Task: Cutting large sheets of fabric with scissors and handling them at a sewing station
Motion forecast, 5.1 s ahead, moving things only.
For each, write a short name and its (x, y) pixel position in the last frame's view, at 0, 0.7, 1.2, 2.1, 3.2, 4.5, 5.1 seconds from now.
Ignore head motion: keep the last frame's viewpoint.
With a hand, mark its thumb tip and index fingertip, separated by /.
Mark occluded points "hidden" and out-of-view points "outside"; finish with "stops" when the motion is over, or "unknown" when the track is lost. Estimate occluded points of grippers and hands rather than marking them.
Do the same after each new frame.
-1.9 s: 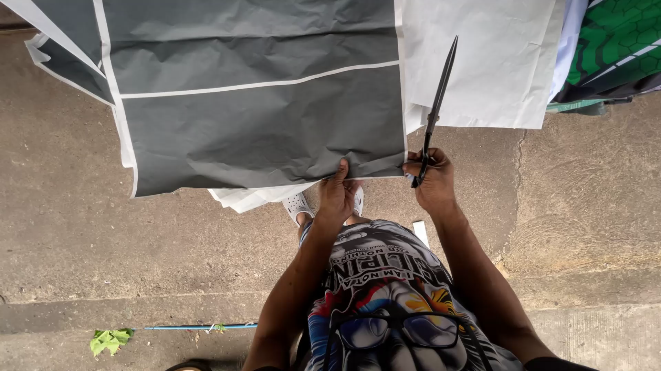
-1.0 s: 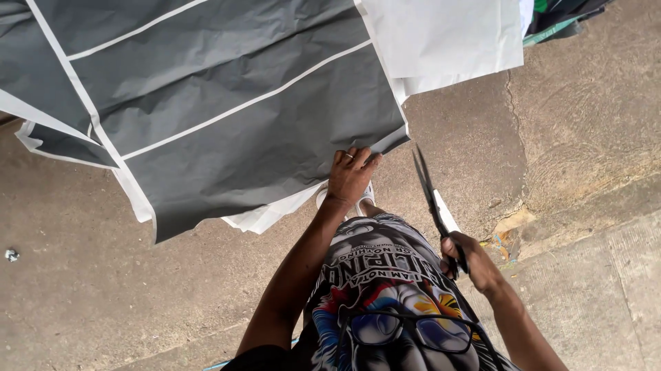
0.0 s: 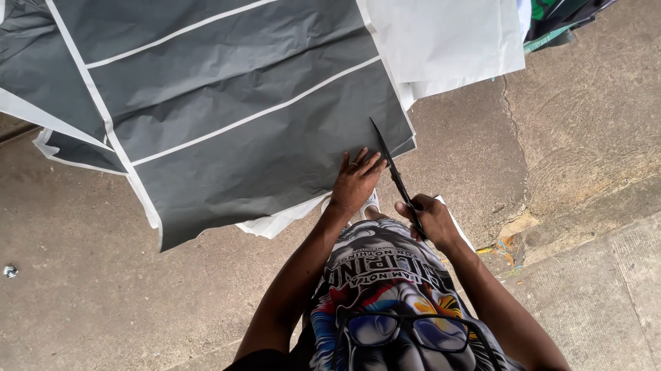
large black scissors: (397, 177) (362, 120) (340, 57) outside outside (256, 273) (251, 271)
gray sheet with white stripes and white back: (238, 80) (225, 88) (208, 84) (193, 51) (222, 68) (259, 124) (250, 121)
left hand: (376, 173)/(386, 162) (364, 187)/(378, 175) (345, 203)/(364, 188) (347, 207)/(362, 198) (305, 145)/(295, 132) (253, 245)/(232, 233) (250, 248)/(228, 232)
right hand: (396, 206)/(406, 216) (355, 126)/(368, 141) (327, 63)/(346, 85) outside (405, 13)/(419, 10) (265, 297)/(288, 309) (254, 291)/(280, 301)

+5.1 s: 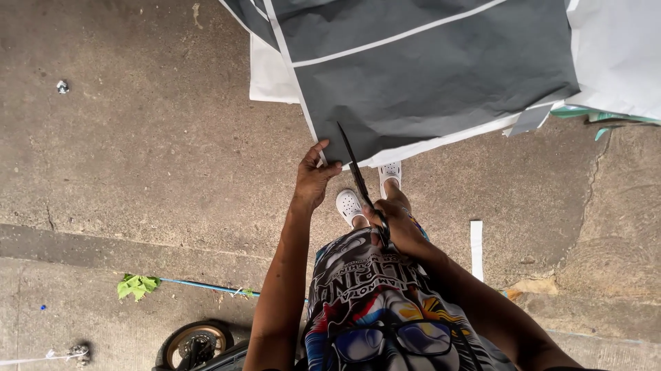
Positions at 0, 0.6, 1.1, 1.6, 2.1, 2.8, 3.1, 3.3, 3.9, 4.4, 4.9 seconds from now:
large black scissors: (358, 180) (352, 124) (363, 113) (346, 70) outside outside outside (518, 57) (576, 88) (605, 102) outside
gray sheet with white stripes and white back: (423, 36) outside outside outside outside stops
narrow gray strip with white edge: (531, 120) (531, 120) (531, 120) hidden hidden hidden hidden hidden (571, 103) (619, 111) outside
narrow gray strip with white edge: hidden hidden (335, 106) (340, 94) (341, 81) (323, 104) (315, 106) (349, 93) (415, 123) (463, 134) (660, 174)
left hand: (343, 164)/(328, 139) (345, 168)/(331, 133) (347, 113)/(328, 88) (365, 129)/(344, 104) (380, 142)/(357, 117) (357, 170)/(336, 145) (341, 144)/(326, 126) (341, 120)/(343, 96) (433, 172)/(407, 144) (489, 165)/(510, 152) outside
right hand: (356, 200)/(370, 223) (352, 141)/(359, 155) (368, 133)/(375, 151) (352, 83)/(363, 100) outside/(331, 19) outside outside (492, 95)/(507, 92) (538, 114)/(549, 107) (579, 141)/(590, 136) outside

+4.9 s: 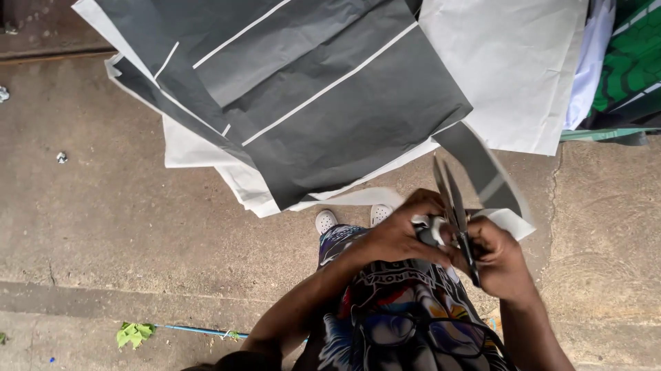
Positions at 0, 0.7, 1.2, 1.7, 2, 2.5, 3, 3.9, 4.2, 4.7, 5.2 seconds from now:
large black scissors: (458, 222) (219, 227) (147, 259) (83, 213) (95, 177) (46, 57) (57, 15) outside outside outside outside
narrow gray strip with white edge: (485, 180) (161, 163) (62, 348) (10, 265) outside outside outside outside outside outside outside
narrow gray strip with white edge: (429, 227) (222, 290) (156, 303) (103, 250) (92, 210) (37, 141) outside outside outside outside outside
left hand: (443, 265)/(452, 219) (167, 275)/(155, 285) (126, 332)/(147, 296) (88, 266)/(81, 234) (63, 218)/(53, 200) (24, 156)/(8, 138) outside outside/(20, 27) outside outside outside
right hand: (444, 255)/(455, 242) (243, 265)/(251, 254) (178, 286)/(177, 273) (105, 232)/(111, 234) (119, 196)/(111, 197) (38, 76)/(58, 86) (50, 11)/(58, 39) (12, 24)/(9, 12) outside/(10, 27) outside outside

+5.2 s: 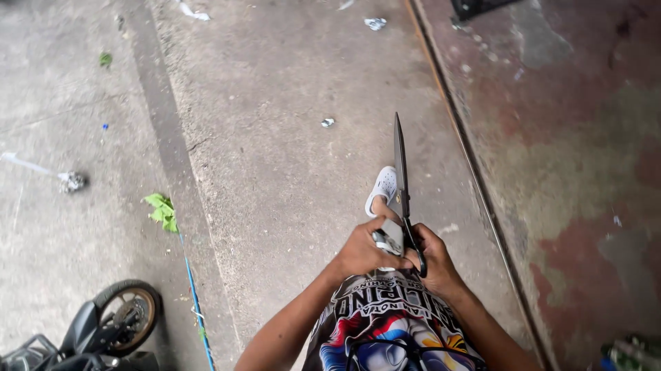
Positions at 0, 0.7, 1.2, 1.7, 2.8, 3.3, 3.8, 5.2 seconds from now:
large black scissors: (404, 201) (438, 107) (421, 158) (347, 231) outside outside outside outside
narrow gray strip with white edge: (387, 239) (353, 120) outside hidden hidden hidden hidden hidden
narrow gray strip with white edge: (391, 241) (354, 124) outside hidden hidden hidden hidden hidden
left hand: (409, 272)/(401, 240) (368, 106)/(364, 105) outside (314, 122)/(327, 129) outside outside outside outside
right hand: (400, 249)/(406, 239) (427, 138)/(436, 139) (387, 171)/(393, 178) (311, 225)/(312, 234) outside outside outside outside

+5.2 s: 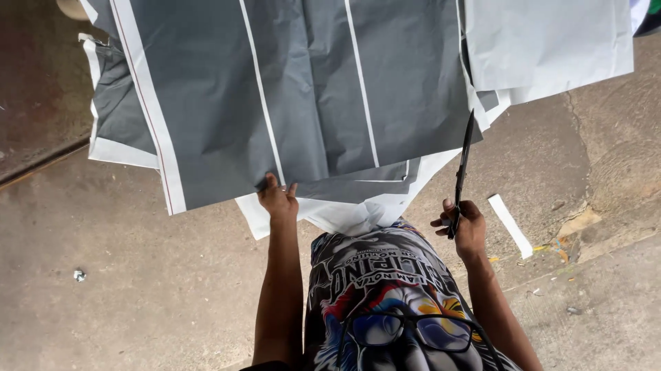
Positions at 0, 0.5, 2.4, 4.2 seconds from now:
large black scissors: (461, 180) (461, 173) (442, 81) hidden
gray sheet with white stripes and white back: (310, 88) (312, 82) (157, 243) outside
left hand: (265, 173)/(260, 177) (258, 185)/(256, 188) outside/(153, 355) outside
right hand: (444, 196)/(447, 208) (445, 193)/(453, 205) (430, 100)/(448, 89) outside

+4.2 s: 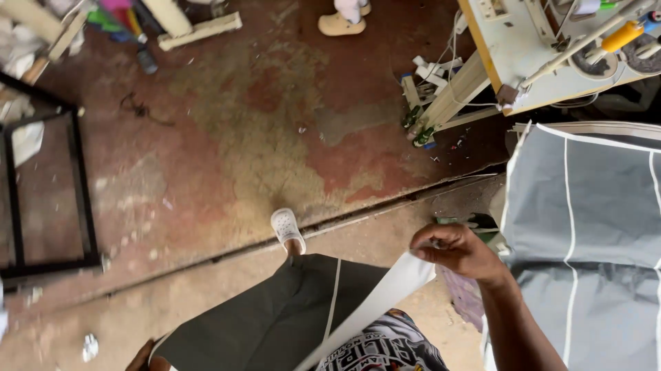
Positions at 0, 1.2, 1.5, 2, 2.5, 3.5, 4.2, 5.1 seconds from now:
gray sheet with white stripes and white back: (289, 314) outside outside outside outside outside outside outside
left hand: (157, 316)/(162, 302) outside outside outside outside outside outside outside
right hand: (420, 252)/(412, 244) (533, 96)/(539, 96) (459, 120)/(479, 112) (412, 49)/(412, 55) outside outside outside outside

